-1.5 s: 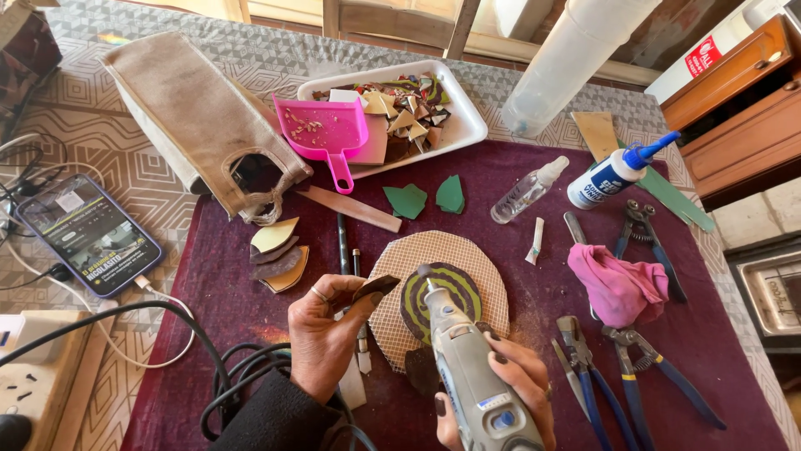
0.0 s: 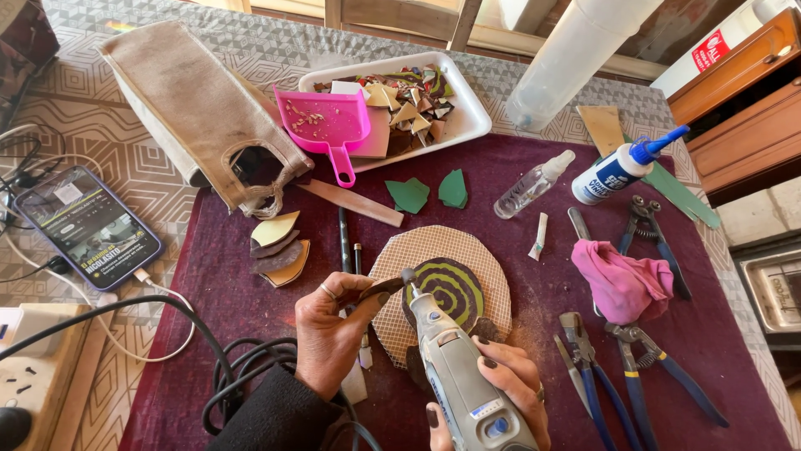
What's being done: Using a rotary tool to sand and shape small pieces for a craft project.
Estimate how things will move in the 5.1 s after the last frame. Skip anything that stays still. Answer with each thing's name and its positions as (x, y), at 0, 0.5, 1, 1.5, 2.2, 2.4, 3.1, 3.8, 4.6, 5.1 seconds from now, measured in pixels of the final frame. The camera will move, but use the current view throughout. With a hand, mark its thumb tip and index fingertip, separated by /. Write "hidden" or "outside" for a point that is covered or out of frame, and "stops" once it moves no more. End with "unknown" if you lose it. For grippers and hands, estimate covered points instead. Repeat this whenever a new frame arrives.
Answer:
gray Dremel rotary tool: (462, 378) (463, 377) (463, 378) (467, 379) (460, 380) (464, 377) (452, 383) (446, 385) (454, 384) (454, 383)
right hand: (436, 405)/(488, 364) (437, 403)/(489, 364) (440, 405)/(490, 363) (440, 406)/(494, 370) (433, 410)/(491, 372) (440, 405)/(499, 367) (431, 421)/(490, 377) stops

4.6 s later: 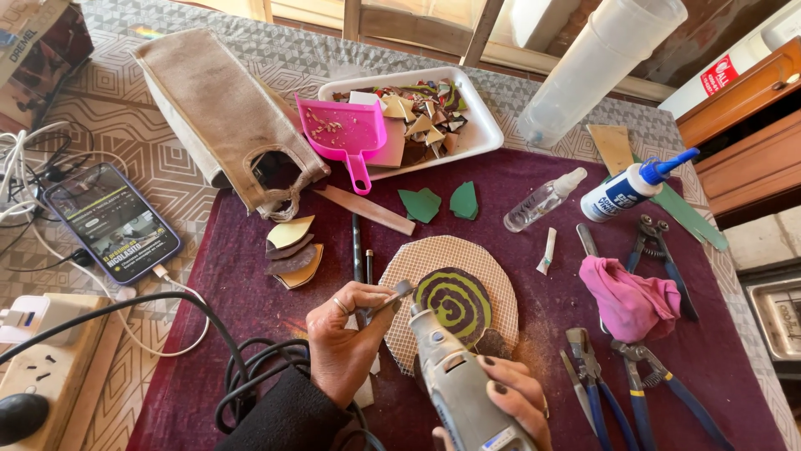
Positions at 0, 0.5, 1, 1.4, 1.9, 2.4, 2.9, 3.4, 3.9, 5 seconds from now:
gray Dremel rotary tool: (461, 390) (460, 388) (473, 380) (485, 375) (470, 379) (450, 389) stops
left hand: (395, 304)/(386, 303) (395, 305)/(386, 304) (395, 305)/(384, 299) (386, 295)/(377, 280) (391, 300)/(387, 294) (395, 302)/(387, 303) stops
right hand: (432, 431)/(490, 389) (436, 428)/(495, 389) (442, 418)/(503, 382) (463, 402)/(518, 364) (446, 407)/(499, 370) (429, 424)/(486, 385) (425, 432)/(482, 391) stops

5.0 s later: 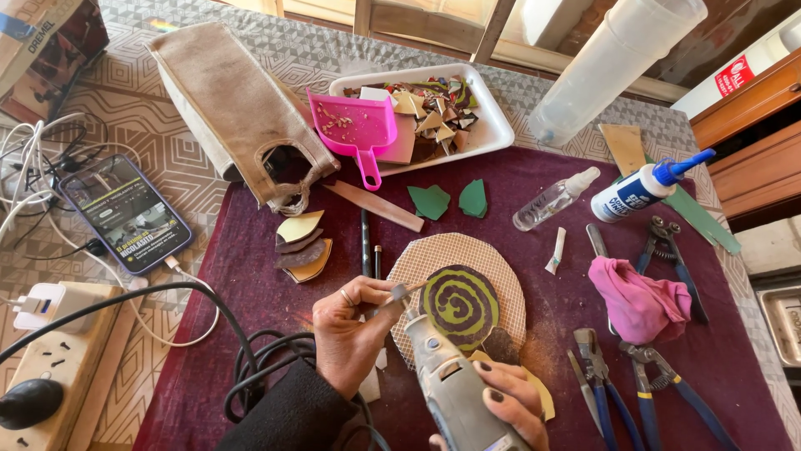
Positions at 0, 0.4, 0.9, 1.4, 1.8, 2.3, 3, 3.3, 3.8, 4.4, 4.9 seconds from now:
gray Dremel rotary tool: (456, 393) (463, 390) (466, 388) (451, 397) (486, 378) (481, 382) (461, 387) (463, 386) (463, 387) (467, 386) (497, 387)
right hand: (431, 435)/(491, 394) (438, 432)/(497, 391) (440, 431)/(500, 388) (432, 441)/(486, 397) (458, 409)/(513, 371) (456, 408)/(515, 377) (439, 422)/(497, 386) (439, 424)/(497, 390) (437, 422)/(499, 392) (443, 420)/(503, 389) (461, 404)/(528, 392)

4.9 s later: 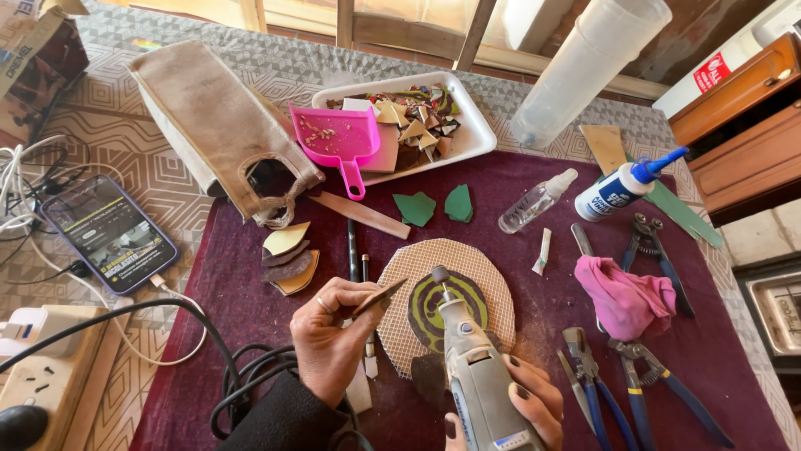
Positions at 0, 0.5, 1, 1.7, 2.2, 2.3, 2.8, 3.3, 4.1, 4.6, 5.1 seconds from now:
gray Dremel rotary tool: (482, 383) (440, 392) (465, 384) (450, 392) (478, 372) (475, 372) (465, 375) (572, 396) (577, 404) (511, 376) (464, 386)
dark brown petal-shaped tile piece: (380, 297) (380, 302) (382, 298) (384, 304) (381, 287) (380, 288) (380, 291) (324, 261) (319, 246) stops
dark brown petal-shaped tile piece: (428, 377) (428, 377) (428, 377) (428, 377) (428, 377) (428, 377) (428, 377) (428, 377) (444, 366) (399, 299) (400, 293)
left hand: (382, 300)/(376, 299) (388, 306)/(380, 306) (385, 305)/(377, 304) (392, 310)/(382, 310) (378, 295)/(379, 277) (377, 294)/(378, 273) (385, 301)/(386, 270) (323, 270)/(305, 239) (447, 398)/(422, 340) (403, 303)/(403, 280) (397, 303)/(397, 283)
right hand: (448, 403)/(512, 387) (422, 427)/(476, 395) (434, 417)/(495, 394) (427, 426)/(486, 397) (455, 395)/(509, 360) (455, 394)/(506, 360) (443, 399)/(492, 358) (607, 430)/(626, 415) (541, 415)/(619, 402) (481, 402)/(538, 361) (444, 408)/(490, 389)

